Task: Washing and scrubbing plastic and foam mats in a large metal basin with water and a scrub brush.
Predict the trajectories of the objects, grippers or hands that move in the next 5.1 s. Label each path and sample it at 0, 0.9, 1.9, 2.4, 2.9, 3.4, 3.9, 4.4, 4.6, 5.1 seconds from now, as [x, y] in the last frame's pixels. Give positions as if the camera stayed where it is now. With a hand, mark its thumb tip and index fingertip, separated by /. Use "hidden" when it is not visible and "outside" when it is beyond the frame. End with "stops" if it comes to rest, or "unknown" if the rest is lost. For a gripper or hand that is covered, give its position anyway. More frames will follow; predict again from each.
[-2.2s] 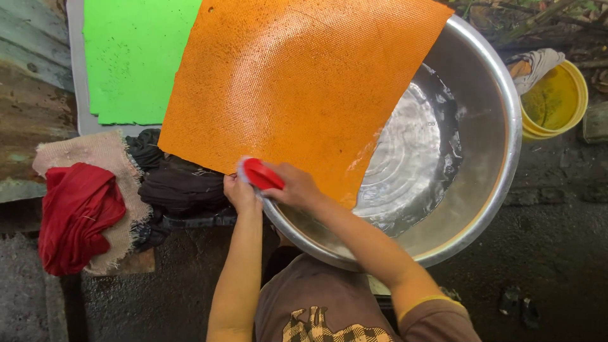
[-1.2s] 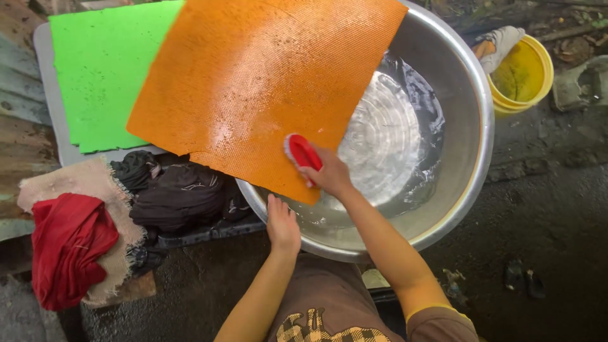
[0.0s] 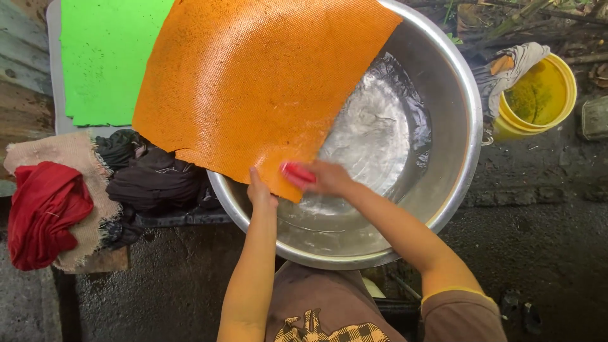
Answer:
orange foam mat: [261, 84] [262, 85] [273, 95] [383, 97] [339, 59] [311, 102] [354, 93] [358, 90] [330, 99] [344, 95]
red scrub brush with white bristles: [297, 174] [330, 123] [418, 121] [476, 154] [456, 137] [315, 158] [322, 142] [297, 143] [251, 163] [242, 107]
left hand: [251, 168]/[262, 166] [264, 166]/[246, 165] [301, 180]/[306, 170] [399, 81]/[399, 76] outside [226, 144]/[216, 138] [262, 163]/[262, 165] [252, 155]/[247, 149] [224, 155]/[218, 154] [232, 164]/[230, 159]
right hand: [303, 188]/[295, 165] [327, 140]/[344, 106] [400, 136]/[407, 131] [475, 153]/[474, 146] [439, 147]/[463, 130] [317, 175]/[325, 146] [320, 162]/[329, 135] [297, 160]/[306, 134] [260, 174]/[259, 144] [253, 117]/[258, 97]

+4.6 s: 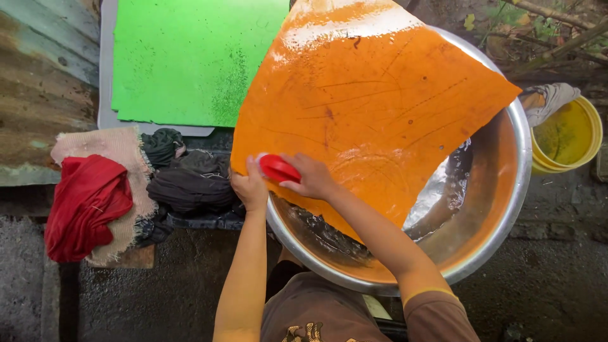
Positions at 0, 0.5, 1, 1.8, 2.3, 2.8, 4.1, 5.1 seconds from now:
orange foam mat: [361, 112] [375, 109] [379, 106] [348, 102] [348, 90] [377, 91] [382, 103] [395, 91]
red scrub brush with white bristles: [277, 168] [273, 113] [317, 99] [324, 160] [340, 147] [290, 165] [340, 152] [310, 110]
left hand: [253, 158]/[245, 156] [259, 168]/[256, 162] [256, 162]/[267, 170] [226, 163]/[233, 156] [233, 158]/[239, 157] [299, 187]/[294, 183] [305, 151]/[276, 138] [321, 190]/[302, 160]
right hand: [285, 180]/[287, 150] [282, 123]/[289, 105] [306, 124]/[322, 103] [325, 178]/[334, 152] [338, 164]/[349, 141] [306, 171]/[305, 143] [349, 161]/[347, 135] [326, 114]/[316, 97]

